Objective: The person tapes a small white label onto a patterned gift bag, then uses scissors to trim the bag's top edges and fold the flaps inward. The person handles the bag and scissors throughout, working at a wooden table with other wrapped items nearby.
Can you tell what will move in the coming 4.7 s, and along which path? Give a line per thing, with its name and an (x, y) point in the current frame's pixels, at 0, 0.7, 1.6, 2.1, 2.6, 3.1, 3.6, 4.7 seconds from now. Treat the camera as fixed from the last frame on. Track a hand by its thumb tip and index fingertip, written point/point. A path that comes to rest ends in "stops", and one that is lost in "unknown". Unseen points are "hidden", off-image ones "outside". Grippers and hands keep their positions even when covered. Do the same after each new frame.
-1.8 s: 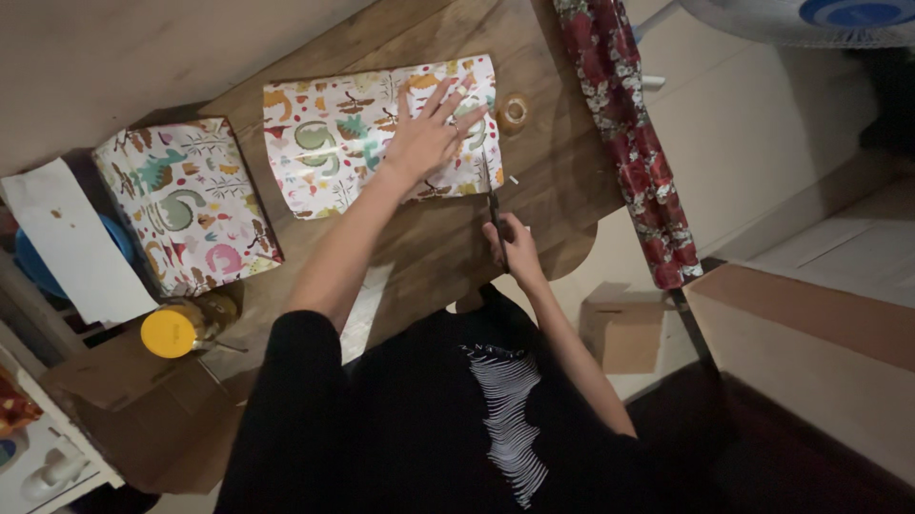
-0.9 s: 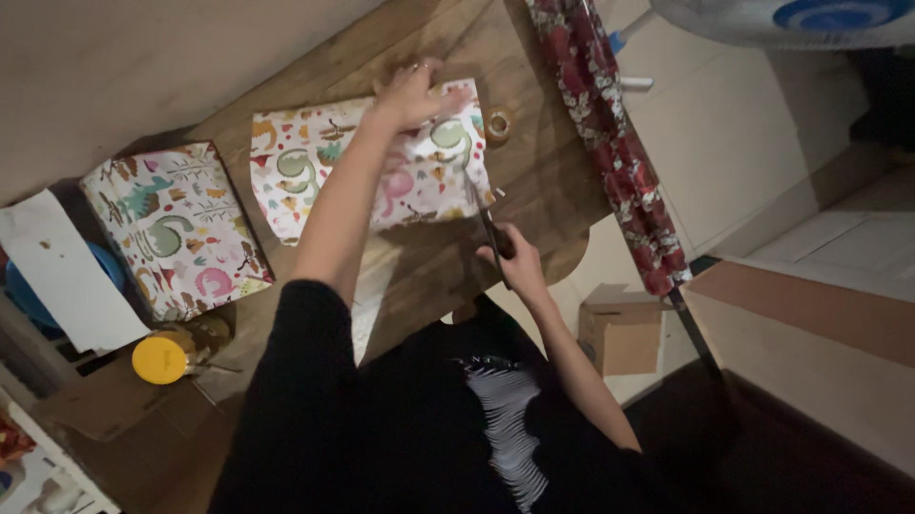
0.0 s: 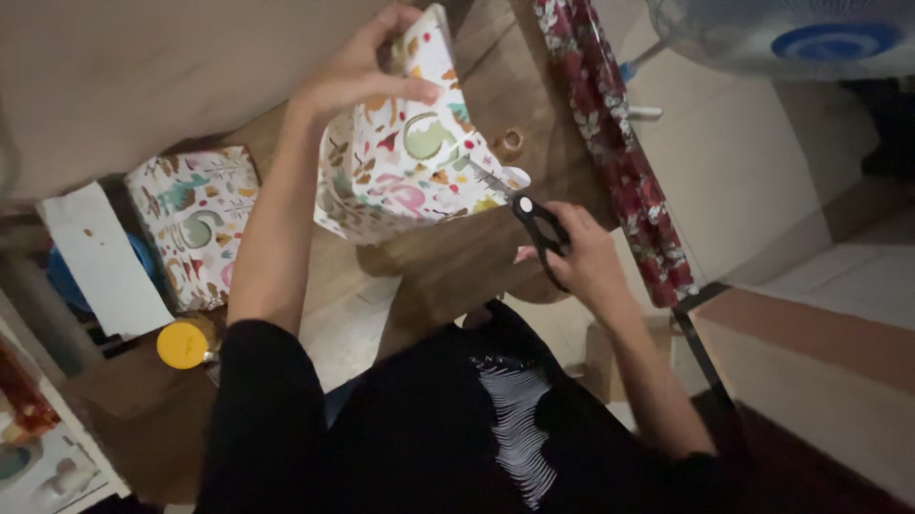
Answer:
dinosaur-patterned paper gift bag: (403, 151) (394, 203) (389, 210) (390, 210) (390, 214) (395, 213) (393, 217) (384, 199)
black-handled scissors: (526, 208) (510, 173) (485, 171) (485, 168) (465, 175) (466, 179) (457, 186) (463, 181)
left hand: (430, 99)/(426, 28) (401, 198)/(391, 157) (392, 190)/(382, 181) (391, 190)/(381, 180) (398, 197)/(388, 188) (395, 192)/(396, 186) (408, 192)/(400, 188) (365, 194)/(338, 155)
right hand: (536, 249)/(548, 205) (564, 194)/(536, 145) (531, 202)/(496, 143) (534, 190)/(509, 144) (507, 196)/(487, 148) (502, 198)/(491, 150) (500, 204)/(481, 159) (499, 211)/(490, 146)

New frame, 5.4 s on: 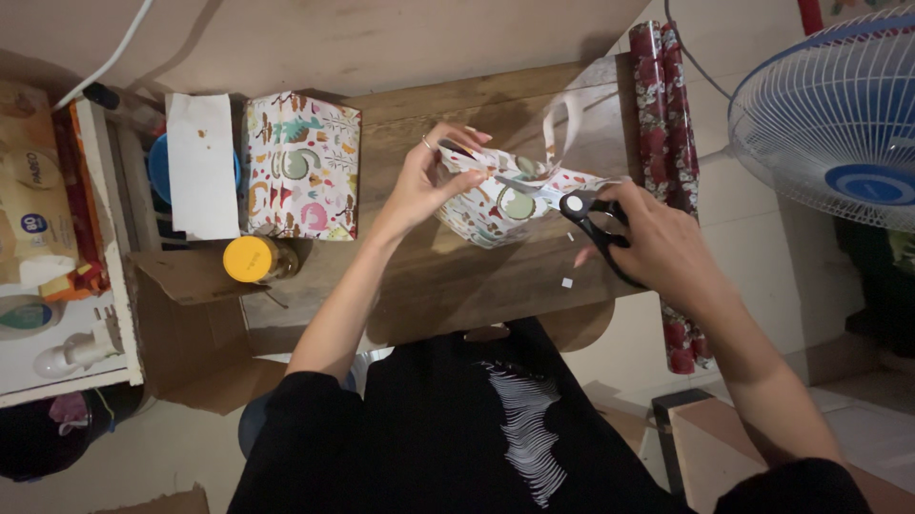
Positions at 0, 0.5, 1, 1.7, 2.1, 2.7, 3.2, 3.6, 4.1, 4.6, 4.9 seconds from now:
dinosaur-patterned paper gift bag: (503, 197) (503, 197) (501, 195) (499, 198) (493, 196) (488, 201) (483, 204) (481, 203) (480, 203) (483, 205) (528, 193)
black-handled scissors: (576, 206) (568, 204) (564, 199) (564, 198) (556, 197) (533, 191) (519, 192) (514, 192) (513, 191) (519, 189) (708, 169)
left hand: (484, 179)/(476, 152) (484, 177)/(475, 153) (476, 175)/(475, 154) (477, 174)/(478, 162) (471, 170)/(476, 151) (473, 179)/(478, 161) (478, 183)/(480, 165) (478, 184)/(480, 166) (478, 184)/(479, 168) (483, 183)/(490, 163) (482, 206)/(478, 129)
right hand: (594, 240)/(610, 196) (568, 246)/(603, 200) (555, 247)/(598, 189) (558, 246)/(596, 193) (553, 242)/(592, 196) (529, 247)/(569, 189) (514, 240)/(555, 190) (503, 243)/(546, 183) (502, 243)/(546, 186) (510, 243)/(554, 187) (673, 199)/(709, 171)

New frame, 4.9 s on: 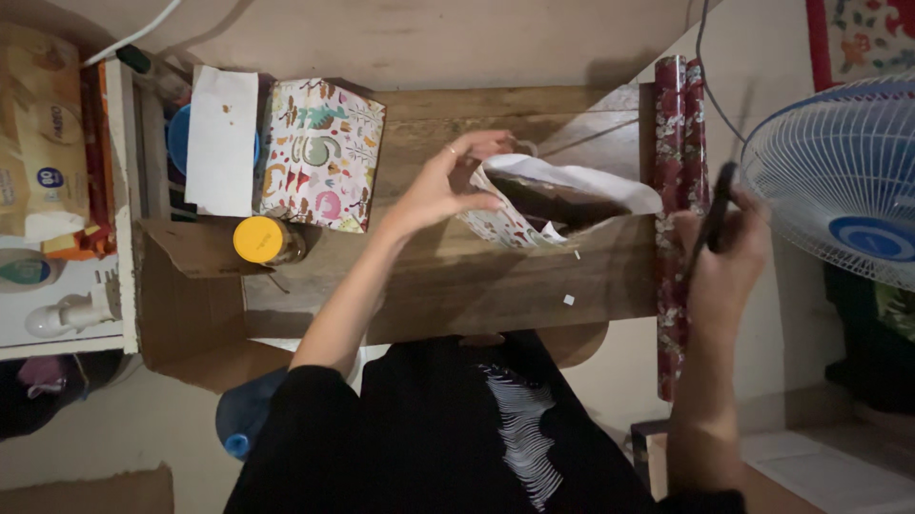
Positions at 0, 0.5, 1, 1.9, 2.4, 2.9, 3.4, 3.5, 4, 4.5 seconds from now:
dinosaur-patterned paper gift bag: (546, 203) (542, 195) (517, 205) (496, 173) (517, 187) (518, 165) (501, 173) (495, 176) (480, 151) (502, 158)
black-handled scissors: (721, 197) (616, 230) (600, 184) (613, 185) (628, 169) (627, 160) (609, 155) (605, 147) (622, 203) (621, 201)
left hand: (500, 210)/(504, 135) (498, 187)/(483, 153) (480, 158)/(438, 150) (451, 173)/(457, 139) (450, 153)/(413, 132) (472, 233)/(466, 220) (472, 243)/(479, 234) (484, 249)/(483, 235) (529, 224)/(523, 206) (519, 231)/(512, 208)
right hand: (685, 222)/(720, 199) (599, 213)/(603, 209) (586, 179)/(573, 187) (606, 164)/(596, 170) (633, 190)/(627, 197) (596, 200)/(604, 173) (586, 202)/(588, 192) (592, 195)/(589, 180) (570, 221)/(598, 207) (560, 218)/(597, 207)

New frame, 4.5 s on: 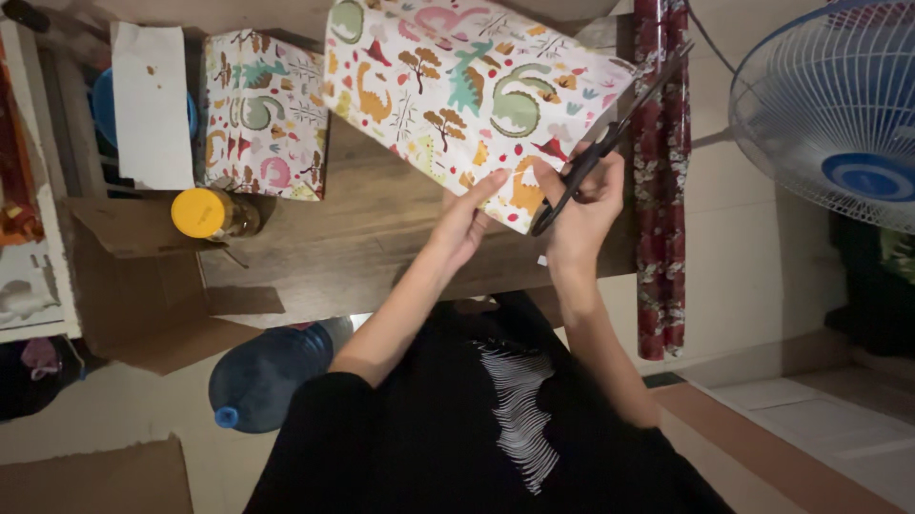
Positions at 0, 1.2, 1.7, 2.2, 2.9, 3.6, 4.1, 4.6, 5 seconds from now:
dinosaur-patterned paper gift bag: (472, 100) (442, 71) (390, 62) (369, 74) (360, 83) (378, 79) (381, 83) (395, 97) (472, 134)
black-handled scissors: (603, 143) (604, 159) (549, 233) (519, 209) (514, 205) (522, 196) (525, 193) (534, 187) (548, 158)
left hand: (496, 183)/(489, 159) (524, 158)/(512, 125) (512, 141)/(494, 110) (497, 143)/(471, 112) (493, 146)/(474, 121) (505, 158)/(487, 132) (507, 164)/(491, 140) (505, 177)/(496, 158) (525, 231)/(538, 205)
right hand: (537, 165)/(578, 151) (551, 178)/(587, 167) (524, 251)/(538, 224) (511, 239)/(511, 222) (503, 238)/(503, 217) (508, 225)/(513, 219) (511, 220)/(517, 215) (510, 213)/(531, 201) (538, 207)/(583, 166)

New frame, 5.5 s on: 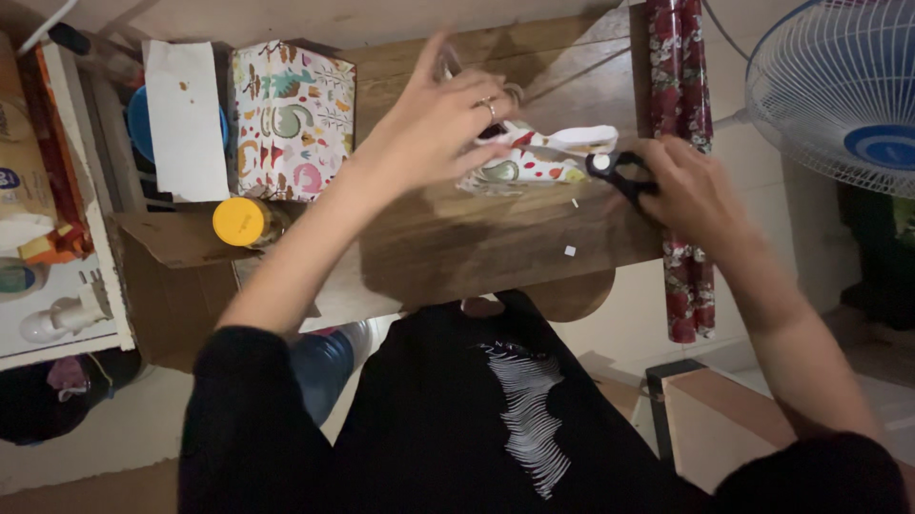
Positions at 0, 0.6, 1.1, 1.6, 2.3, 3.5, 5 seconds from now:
dinosaur-patterned paper gift bag: (512, 157) (523, 157) (526, 153) (526, 152) (527, 156) (525, 148) (550, 137)
black-handled scissors: (605, 166) (607, 169) (605, 159) (593, 151) (576, 149) (592, 137) (616, 159)
left hand: (514, 151)/(512, 108) (505, 161)/(511, 141) (513, 140)/(504, 132) (514, 135)/(508, 130) (514, 140)/(523, 135) (494, 132)/(494, 111) (543, 159)/(536, 150)
right hand: (636, 183)/(629, 149) (633, 189)/(635, 159) (640, 180)/(649, 148) (636, 172)/(643, 148) (583, 199)/(607, 132) (602, 178)/(636, 127) (638, 188)/(644, 133)

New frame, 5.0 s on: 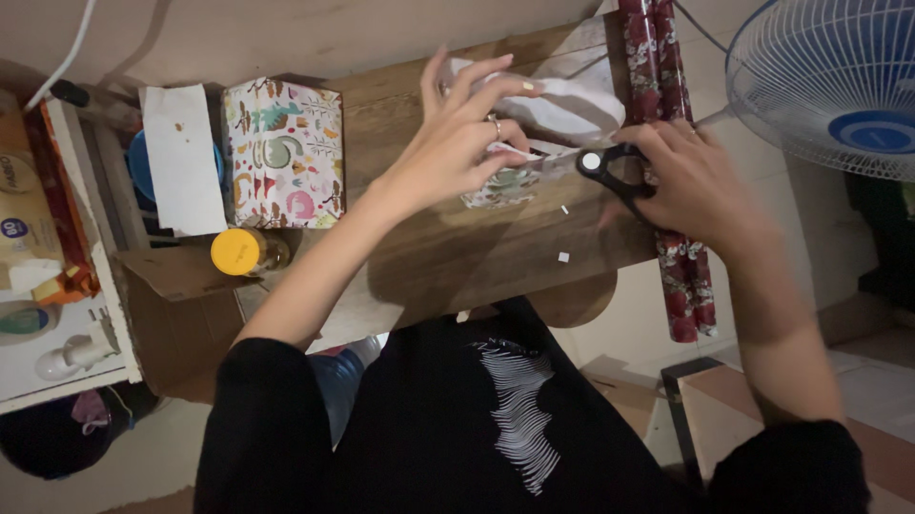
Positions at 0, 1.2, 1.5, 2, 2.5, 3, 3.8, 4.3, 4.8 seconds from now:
dinosaur-patterned paper gift bag: (526, 146) (528, 147) (526, 149) (515, 146) (507, 146) (508, 148) (511, 151) stops
black-handled scissors: (595, 163) (567, 161) (568, 163) (580, 146) (569, 150) (562, 155) (546, 153) (537, 161) (556, 156)
left hand: (522, 167)/(513, 159) (538, 153)/(532, 150) (541, 159)/(536, 148) (513, 99)/(516, 89) (502, 104)/(506, 101) (505, 116)/(509, 108) (510, 131)/(515, 126) (516, 137)/(523, 133) (455, 98)/(490, 95)
right hand: (619, 190)/(619, 136) (561, 212)/(608, 147) (556, 218)/(604, 156) (577, 197)/(624, 134) (568, 199)/(608, 149) (557, 211)/(598, 152) (540, 194)/(584, 144) (525, 200)/(572, 137) (565, 197)/(594, 148)

